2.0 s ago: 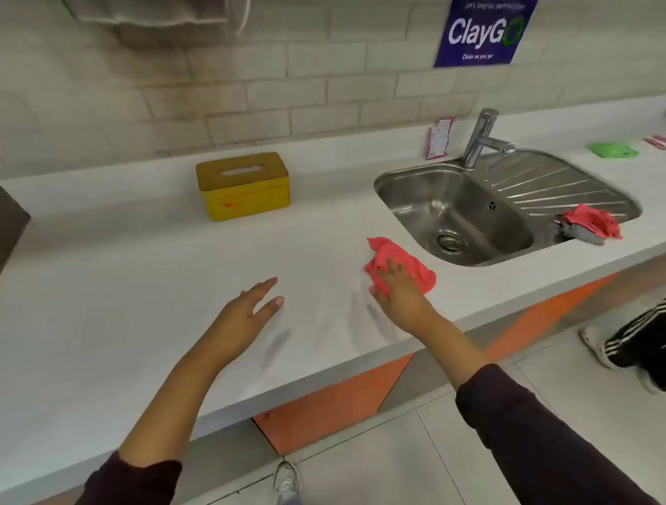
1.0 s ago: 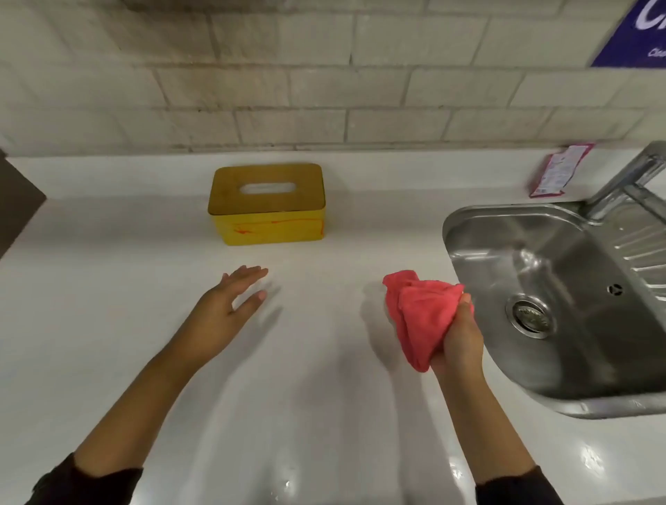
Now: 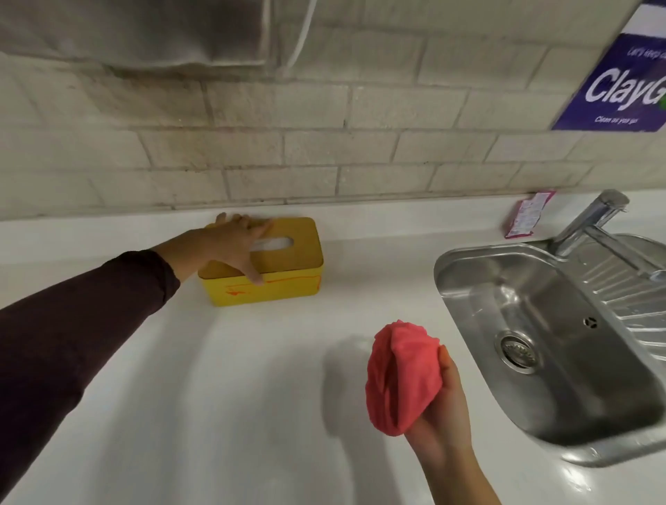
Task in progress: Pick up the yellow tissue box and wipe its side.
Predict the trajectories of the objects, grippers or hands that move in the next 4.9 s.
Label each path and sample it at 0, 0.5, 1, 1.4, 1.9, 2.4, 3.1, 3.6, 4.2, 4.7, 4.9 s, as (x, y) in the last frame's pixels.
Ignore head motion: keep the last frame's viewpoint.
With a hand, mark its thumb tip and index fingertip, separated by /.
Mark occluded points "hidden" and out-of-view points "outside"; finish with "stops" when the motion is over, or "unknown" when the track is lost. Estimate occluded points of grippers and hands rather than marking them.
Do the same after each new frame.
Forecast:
yellow tissue box: (263, 261) (298, 366) (301, 439) (301, 441) (304, 444) (303, 436) (306, 432) (308, 432) (309, 428) (309, 425) (310, 421)
pink cleaning cloth: (403, 377) (453, 435) (420, 440) (391, 425) (381, 450) (379, 436) (360, 448) (360, 454) (363, 450) (340, 463) (332, 493)
left hand: (265, 288)/(272, 219) (302, 360)/(308, 303) (313, 423)/(319, 374) (318, 420)/(318, 370) (316, 426)/(319, 371) (313, 411)/(315, 369) (311, 404)/(314, 367) (309, 403)/(313, 368) (309, 399)/(312, 367) (307, 393)/(315, 372) (304, 390)/(311, 370)
right hand: (436, 350)/(399, 336) (477, 413)/(458, 403) (434, 415)/(410, 392) (365, 408)/(378, 367) (361, 438)/(351, 399) (353, 444)/(358, 385) (323, 457)/(331, 396) (322, 473)/(318, 419) (340, 451)/(338, 399) (317, 461)/(314, 409) (315, 485)/(303, 436)

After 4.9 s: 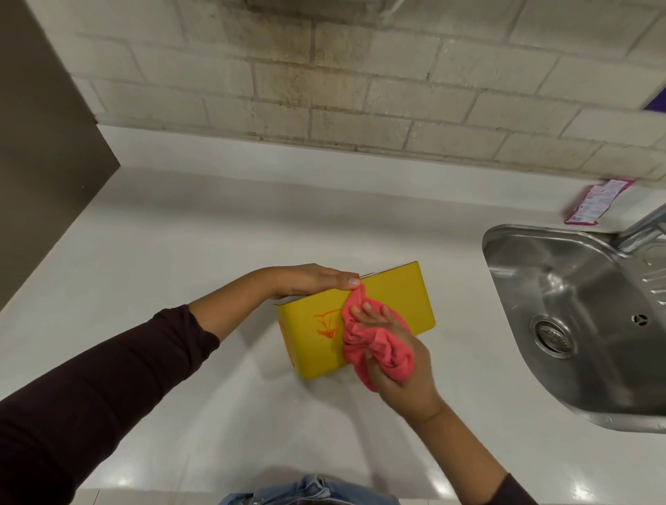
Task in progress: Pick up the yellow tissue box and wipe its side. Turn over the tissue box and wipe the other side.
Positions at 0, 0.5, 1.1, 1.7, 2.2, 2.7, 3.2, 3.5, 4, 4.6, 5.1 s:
yellow tissue box: (355, 319) (356, 317) (358, 314) (360, 312) (360, 311) (361, 316) (361, 324) (361, 315) (357, 297) (358, 314) (357, 311)
pink cleaning cloth: (377, 339) (377, 343) (343, 336) (332, 345) (331, 347) (425, 383) (419, 377) (426, 377) (400, 393) (452, 308) (411, 318)
left hand: (359, 283)/(361, 280) (359, 282)/(359, 278) (366, 281)/(362, 283) (366, 280)/(363, 279) (365, 280)/(362, 278) (368, 281)/(365, 276) (370, 295)/(372, 277) (334, 318)/(365, 278) (356, 262)/(358, 263) (345, 286)/(358, 280) (336, 276)/(356, 275)
right hand: (362, 339)/(357, 306) (367, 342)/(366, 310) (321, 332)/(324, 295) (308, 358)/(299, 320) (308, 359)/(296, 318) (441, 360)/(435, 353) (449, 363)/(431, 340) (456, 352)/(434, 338) (426, 354)/(420, 350) (440, 296)/(436, 261) (381, 316)/(393, 262)

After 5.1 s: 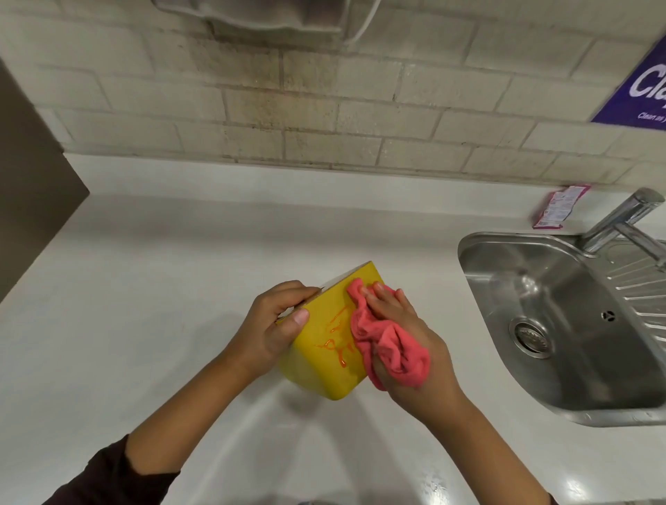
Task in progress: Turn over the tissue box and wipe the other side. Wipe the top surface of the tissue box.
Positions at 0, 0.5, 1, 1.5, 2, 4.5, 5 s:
yellow tissue box: (335, 332) (327, 330) (330, 333) (329, 331) (332, 331) (185, 397) (214, 374)
pink cleaning cloth: (387, 336) (374, 333) (377, 339) (371, 344) (365, 352) (346, 334) (276, 332)
left hand: (312, 299)/(333, 296) (303, 290)/(327, 294) (302, 292)/(326, 295) (294, 285)/(323, 296) (294, 289)/(322, 299) (104, 401)/(167, 370) (156, 353)/(185, 343)
right hand: (359, 336)/(367, 281) (345, 329)/(339, 287) (351, 327)/(339, 310) (344, 342)/(326, 313) (342, 353)/(321, 328) (355, 302)/(345, 308) (252, 328)/(251, 302)

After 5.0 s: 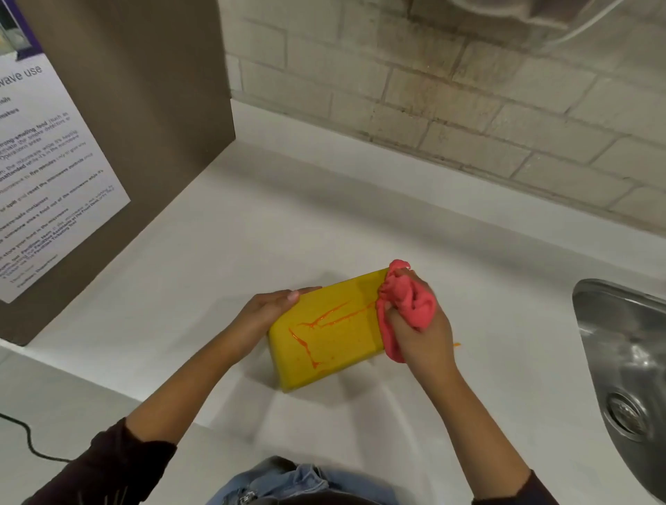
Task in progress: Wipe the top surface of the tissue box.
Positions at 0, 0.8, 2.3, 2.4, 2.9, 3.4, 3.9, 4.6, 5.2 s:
pink cleaning cloth: (406, 309) (391, 297) (364, 302) (363, 315) (360, 325) (350, 324) (349, 325) (347, 319) (333, 315)
left hand: (300, 292)/(322, 292) (294, 288)/(316, 286) (293, 287)/(317, 288) (296, 287)/(318, 289) (293, 288)/(317, 289) (293, 288)/(318, 292) (295, 289)/(316, 297) (295, 290)/(313, 298) (288, 281)/(308, 305)
right hand: (385, 298)/(388, 275) (374, 290)/(383, 262) (343, 299)/(346, 270) (342, 319)/(335, 290) (337, 328)/(327, 300) (325, 330)/(316, 300) (325, 333)/(315, 300) (333, 320)/(321, 289) (316, 318)/(299, 293)

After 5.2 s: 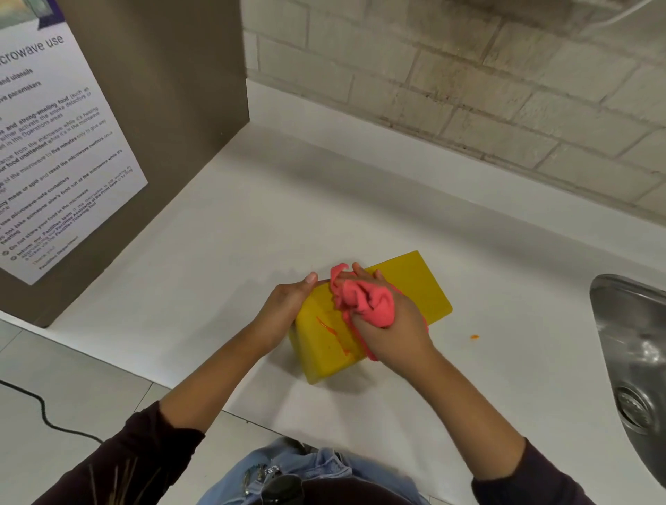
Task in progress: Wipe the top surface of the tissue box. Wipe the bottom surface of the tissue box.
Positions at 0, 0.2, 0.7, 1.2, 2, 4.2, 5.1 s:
yellow tissue box: (367, 315) (367, 315) (368, 315) (366, 315) (369, 313) (353, 315) (343, 320)
pink cleaning cloth: (363, 305) (353, 324) (347, 324) (370, 375) (386, 362) (524, 305) (377, 279)
left hand: (314, 269)/(334, 294) (317, 272)/(336, 287) (313, 270)/(332, 279) (316, 268)/(341, 287) (321, 275)/(344, 279) (293, 259)/(326, 266) (314, 266)/(337, 271)
right hand: (345, 308)/(328, 282) (326, 333)/(311, 297) (318, 329)/(304, 293) (357, 397)/(329, 373) (370, 363)/(371, 343) (585, 261)/(557, 244) (377, 263)/(352, 256)

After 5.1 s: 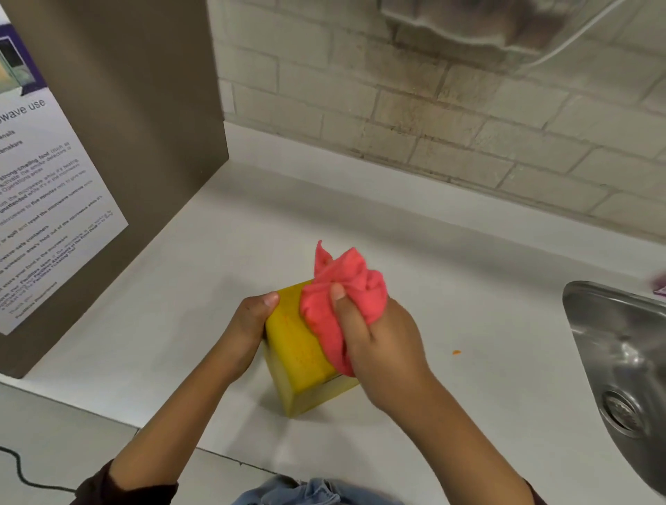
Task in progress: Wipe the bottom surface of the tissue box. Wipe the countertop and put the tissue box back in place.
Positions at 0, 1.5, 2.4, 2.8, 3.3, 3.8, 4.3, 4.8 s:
yellow tissue box: (317, 346) (317, 348) (322, 341) (320, 343) (326, 345) (295, 353) (297, 341) (306, 339)
pink cleaning cloth: (342, 304) (359, 313) (298, 369) (380, 394) (433, 345) (457, 345) (420, 356) (413, 384)
left hand: (285, 296)/(311, 299) (268, 278)/(297, 303) (280, 275)/(303, 304) (265, 277)/(281, 314) (344, 245)/(349, 292) (302, 332)/(325, 294) (303, 420)/(334, 338) (326, 394)/(334, 358)
right hand: (339, 290)/(320, 284) (364, 293)/(344, 302) (281, 362)/(279, 367) (372, 386)/(348, 375) (471, 313)/(442, 293) (483, 300)/(480, 303) (449, 316)/(434, 305) (420, 365)/(406, 343)

